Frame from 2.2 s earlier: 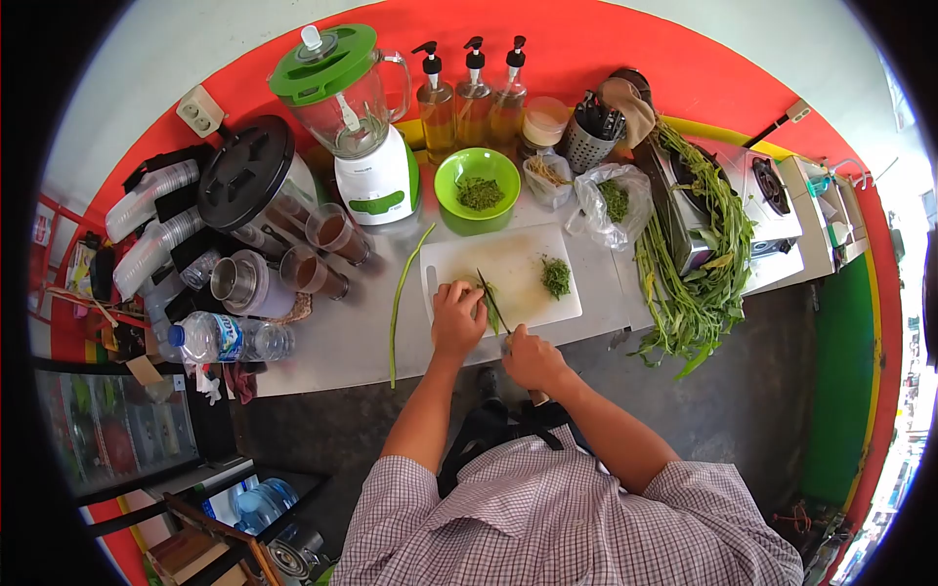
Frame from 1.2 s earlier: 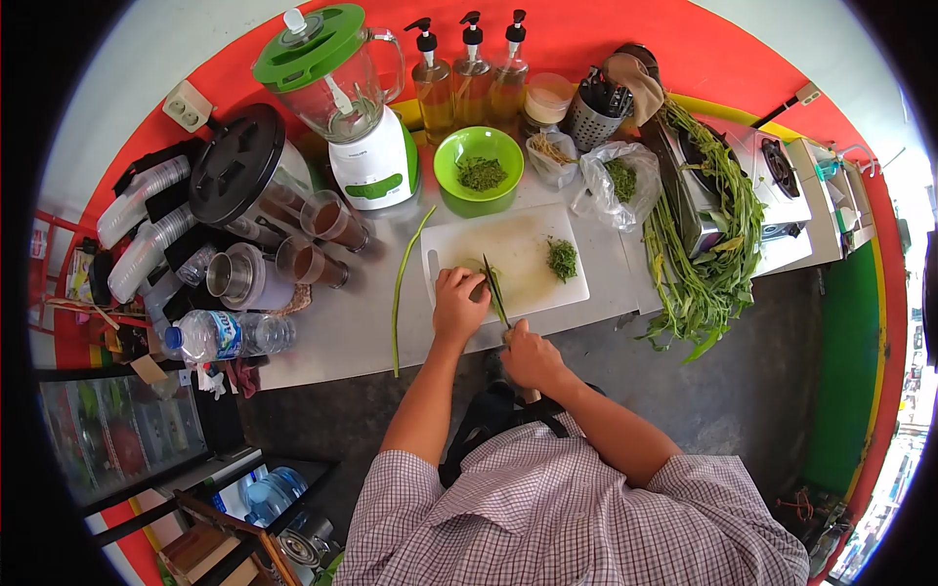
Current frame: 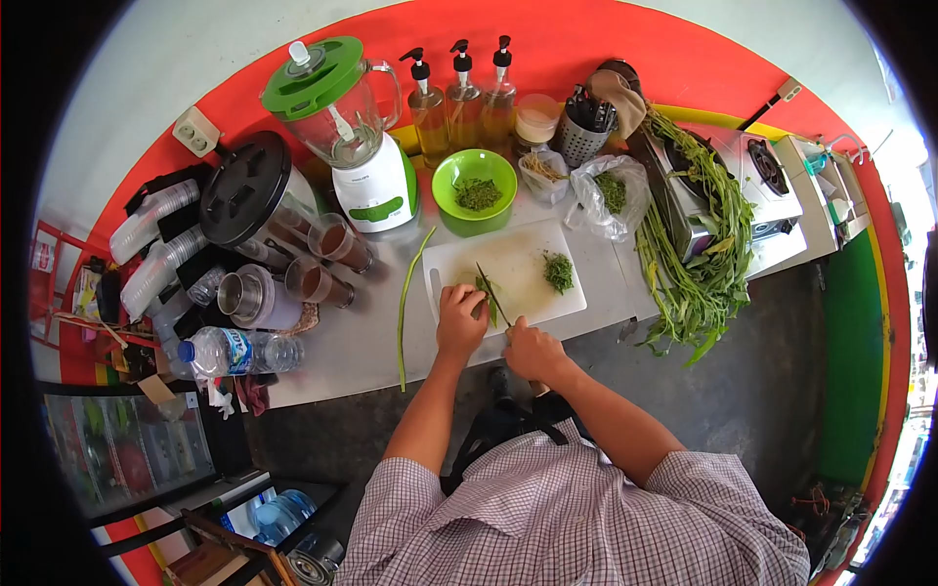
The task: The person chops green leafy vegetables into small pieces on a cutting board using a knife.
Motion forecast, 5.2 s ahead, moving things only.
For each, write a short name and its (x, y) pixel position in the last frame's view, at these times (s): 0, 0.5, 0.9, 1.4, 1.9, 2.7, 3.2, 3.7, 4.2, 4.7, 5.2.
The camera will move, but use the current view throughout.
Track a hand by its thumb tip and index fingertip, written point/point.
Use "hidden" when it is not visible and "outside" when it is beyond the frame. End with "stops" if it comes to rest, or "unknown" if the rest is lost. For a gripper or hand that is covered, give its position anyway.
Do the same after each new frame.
kitchen knife with wooden handle: (503, 314) (503, 319) (502, 325) (501, 330) (499, 319) (523, 303) (544, 300) (548, 297) (536, 302) stops
short green stem piece: (491, 306) (491, 307) (492, 306) (490, 305) (490, 300) (493, 305) (477, 311) (473, 320) (469, 328) stops
short green stem piece: hidden hidden hidden hidden hidden (466, 301) (484, 300) (501, 298) (518, 297) stops
left hand: (485, 304)/(484, 294) (484, 303)/(481, 292) (485, 302)/(481, 293) (484, 303)/(480, 292) (484, 302)/(479, 294) (467, 303)/(467, 289) (475, 324)/(477, 304) (505, 290)/(504, 281) (510, 303)/(518, 297) (514, 309)/(521, 299) (511, 312)/(520, 300)
right hand: (508, 350)/(524, 333) (512, 360)/(527, 346) (512, 367)/(526, 356) (511, 370)/(523, 359) (511, 351)/(519, 340) (528, 353)/(544, 330) (556, 342)/(565, 319) (568, 340)/(576, 323) (551, 342)/(561, 321) (552, 345)/(558, 334) (556, 347)/(561, 323)

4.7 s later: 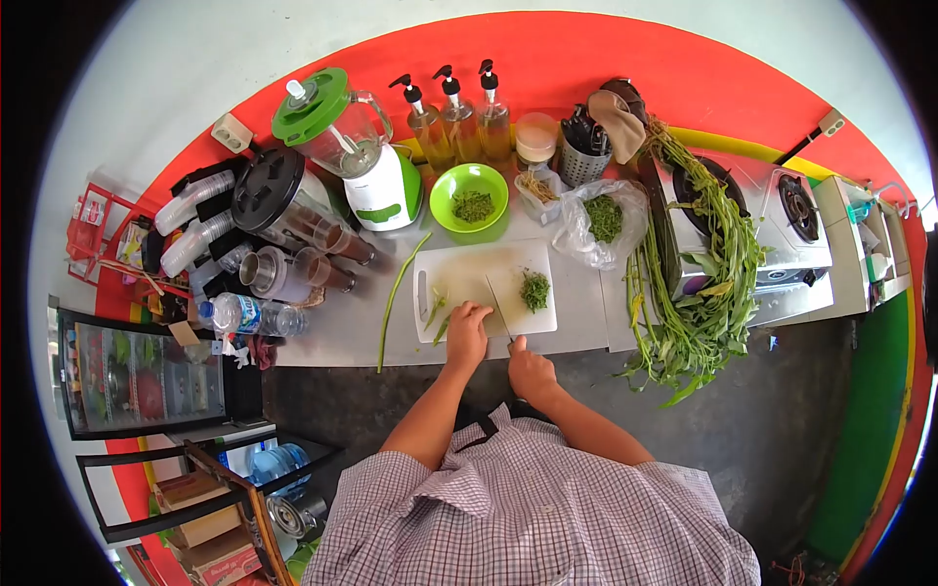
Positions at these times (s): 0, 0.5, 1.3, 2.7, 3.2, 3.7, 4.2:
right hand: (515, 360)/(524, 350) (515, 362)/(527, 340) (515, 363)/(522, 341) (511, 360)/(523, 340) (511, 361)/(521, 340) (513, 381)/(524, 353) (508, 370)/(522, 340)

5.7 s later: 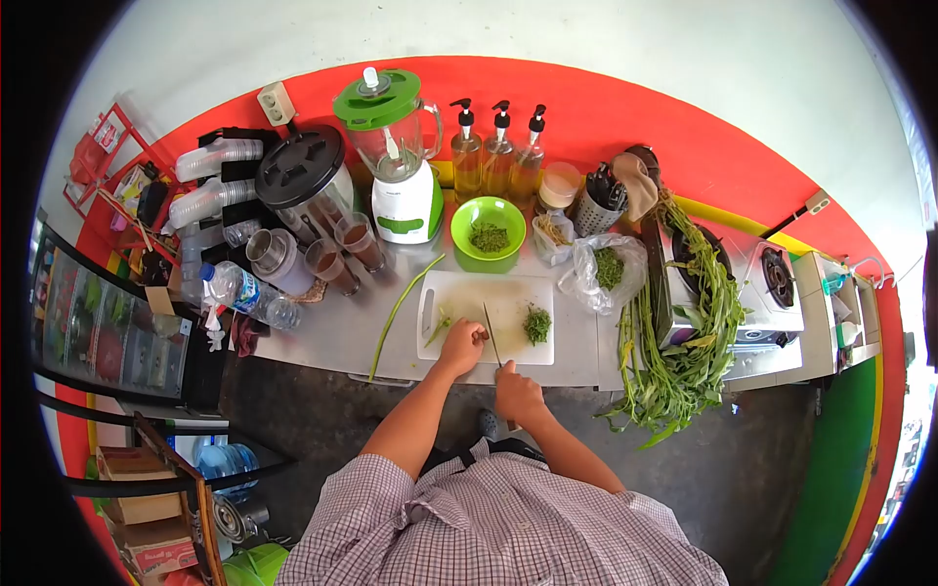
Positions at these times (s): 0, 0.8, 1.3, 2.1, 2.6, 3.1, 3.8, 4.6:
kitchen knife with wooden handle: (494, 343) (493, 349) (491, 348) (489, 343) (490, 349) (488, 352) (495, 351) (544, 341)
short green stem piece: (441, 355) (441, 355) (441, 355) (441, 355) (441, 355) (441, 355) (438, 342) (457, 335)
left hand: (480, 341)/(484, 338) (479, 343)/(484, 337) (481, 343)/(483, 338) (478, 341)/(482, 340) (479, 346)/(480, 341) (478, 352)/(481, 345) (453, 344)/(455, 334) (465, 325)/(464, 328)
right hand: (502, 392)/(513, 374) (503, 397)/(515, 374) (498, 400)/(509, 384) (493, 393)/(506, 374) (494, 396)/(507, 377) (492, 399)/(503, 382) (502, 393)/(515, 379) (540, 390)/(558, 370)

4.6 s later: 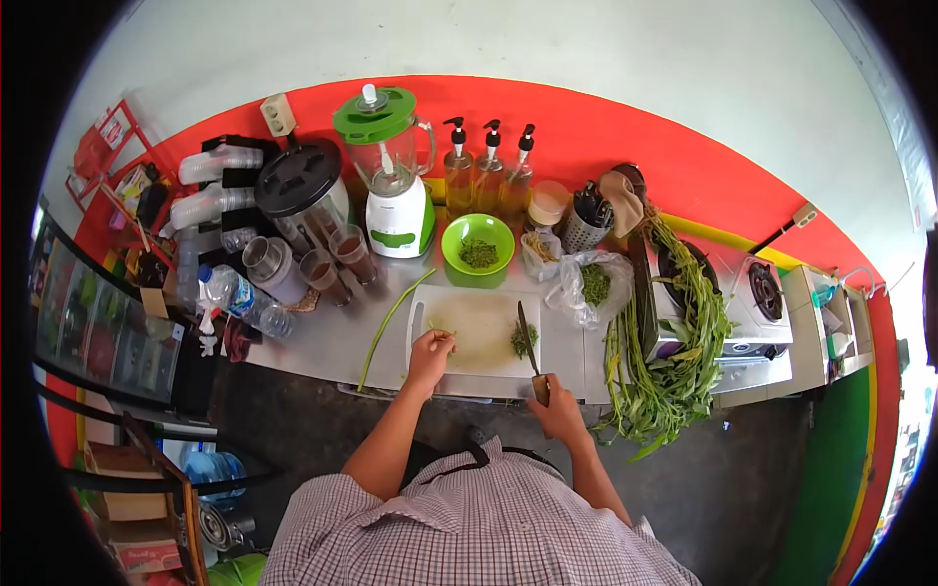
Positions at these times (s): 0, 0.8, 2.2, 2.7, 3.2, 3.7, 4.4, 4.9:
kitchen knife with wooden handle: (531, 353) (516, 366) (497, 366) (492, 359) (493, 357) (490, 360) (490, 350) (488, 359)
short green stem piece: (446, 349) (485, 355) (486, 353) (485, 354) (486, 352) (486, 353) (485, 352) hidden
left hand: (453, 337)/(452, 340) (473, 374)/(473, 348) (477, 365)/(483, 354) stops
right hand: (526, 401)/(544, 382) (517, 412)/(532, 396) (494, 407)/(511, 397) (488, 414)/(502, 397) (490, 409)/(507, 392) (489, 412)/(502, 397) (496, 397)/(510, 375) (492, 406)/(503, 388)

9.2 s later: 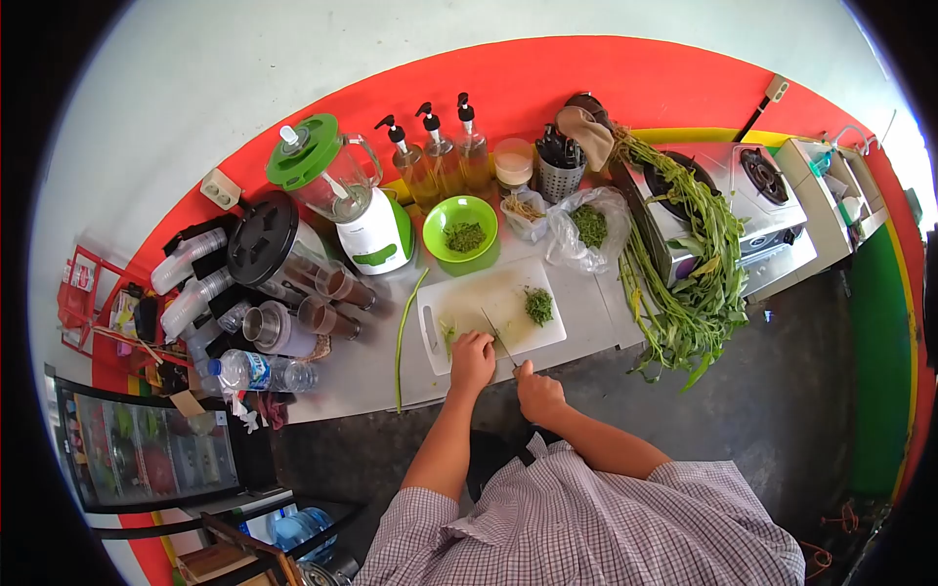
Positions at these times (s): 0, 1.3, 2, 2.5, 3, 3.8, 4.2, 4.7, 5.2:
left hand: (490, 345)/(493, 341) (501, 374)/(498, 341) (510, 375)/(498, 342) unknown

